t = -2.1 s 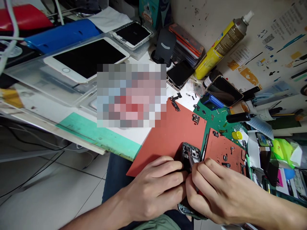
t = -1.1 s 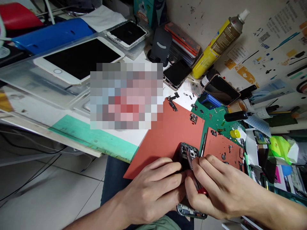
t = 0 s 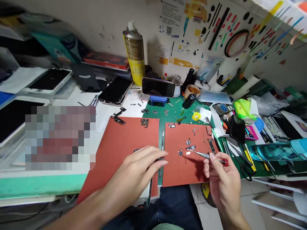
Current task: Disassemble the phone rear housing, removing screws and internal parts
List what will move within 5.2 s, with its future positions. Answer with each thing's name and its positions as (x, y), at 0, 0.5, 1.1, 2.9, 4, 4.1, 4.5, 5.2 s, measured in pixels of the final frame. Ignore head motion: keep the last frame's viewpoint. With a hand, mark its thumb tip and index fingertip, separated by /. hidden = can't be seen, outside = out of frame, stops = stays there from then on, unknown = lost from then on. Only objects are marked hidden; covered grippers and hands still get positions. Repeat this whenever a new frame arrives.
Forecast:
phone rear housing: (143, 182) (143, 182) (143, 182) (141, 178) (137, 184) stops
silver screwdriver with red cap: (206, 156) (211, 157) (221, 164) (195, 175) (160, 163) (161, 163) (160, 163) (155, 165)
left hand: (161, 164)/(167, 160) (195, 150)/(196, 154) (191, 125)/(187, 128) (148, 196)/(141, 173) (131, 206)/(133, 179) (131, 206)/(134, 179) stops
right hand: (210, 156)/(215, 157) (219, 153)/(217, 158) (226, 160)/(227, 167) (195, 176)/(202, 173) (155, 167)/(160, 162) (155, 167)/(161, 162) (154, 166)/(160, 162) (153, 165)/(152, 164)

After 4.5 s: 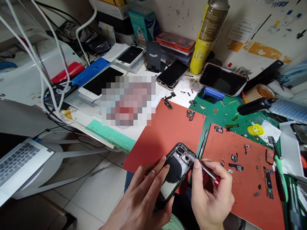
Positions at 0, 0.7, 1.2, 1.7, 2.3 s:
right hand: (194, 165)/(203, 165) (195, 165)/(197, 165) (192, 164)/(197, 163) (192, 165)/(197, 165) (192, 164)/(200, 166)

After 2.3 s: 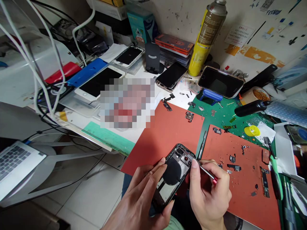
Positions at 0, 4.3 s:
silver screwdriver with red cap: (201, 167) (235, 211)
right hand: (193, 166)/(200, 168) (239, 216)/(233, 200)

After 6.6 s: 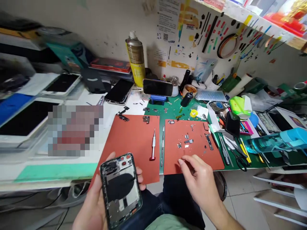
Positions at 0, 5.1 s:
phone rear housing: (120, 190) (124, 175)
dark metal tweezers: (163, 146) (120, 177)
left hand: (114, 170)/(115, 158) (104, 159)/(123, 147)
right hand: (182, 158)/(179, 160) (129, 185)/(125, 181)

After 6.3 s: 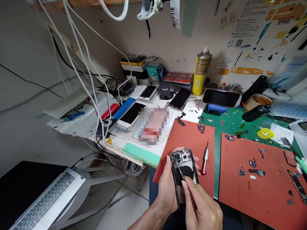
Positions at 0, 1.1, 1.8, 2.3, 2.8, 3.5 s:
phone rear housing: (184, 177) (185, 177) (184, 177) (184, 177) (190, 185) (202, 187)
dark metal tweezers: (181, 174) (181, 173) (182, 174) (188, 177) (205, 180) (235, 185)
small dark flex strip: hidden hidden hidden (182, 165) (197, 164) (221, 164)
left hand: (171, 153)/(185, 151) (171, 154)/(183, 150) (172, 153)/(181, 149) (169, 153)/(182, 147) (183, 159)/(186, 150) (214, 164)/(208, 171)
right hand: (187, 187)/(183, 178) (187, 186)/(183, 177) (185, 186)/(185, 176) (193, 188)/(189, 182) unknown

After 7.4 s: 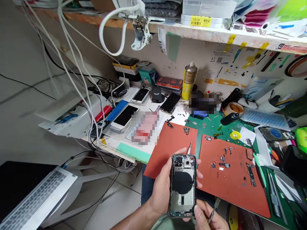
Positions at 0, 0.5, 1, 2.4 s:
phone rear housing: (183, 185) (182, 186) (171, 181) (161, 180)
left hand: (172, 156)/(185, 148) (172, 157)/(181, 146) (164, 155)/(171, 146) (150, 159)/(162, 148)

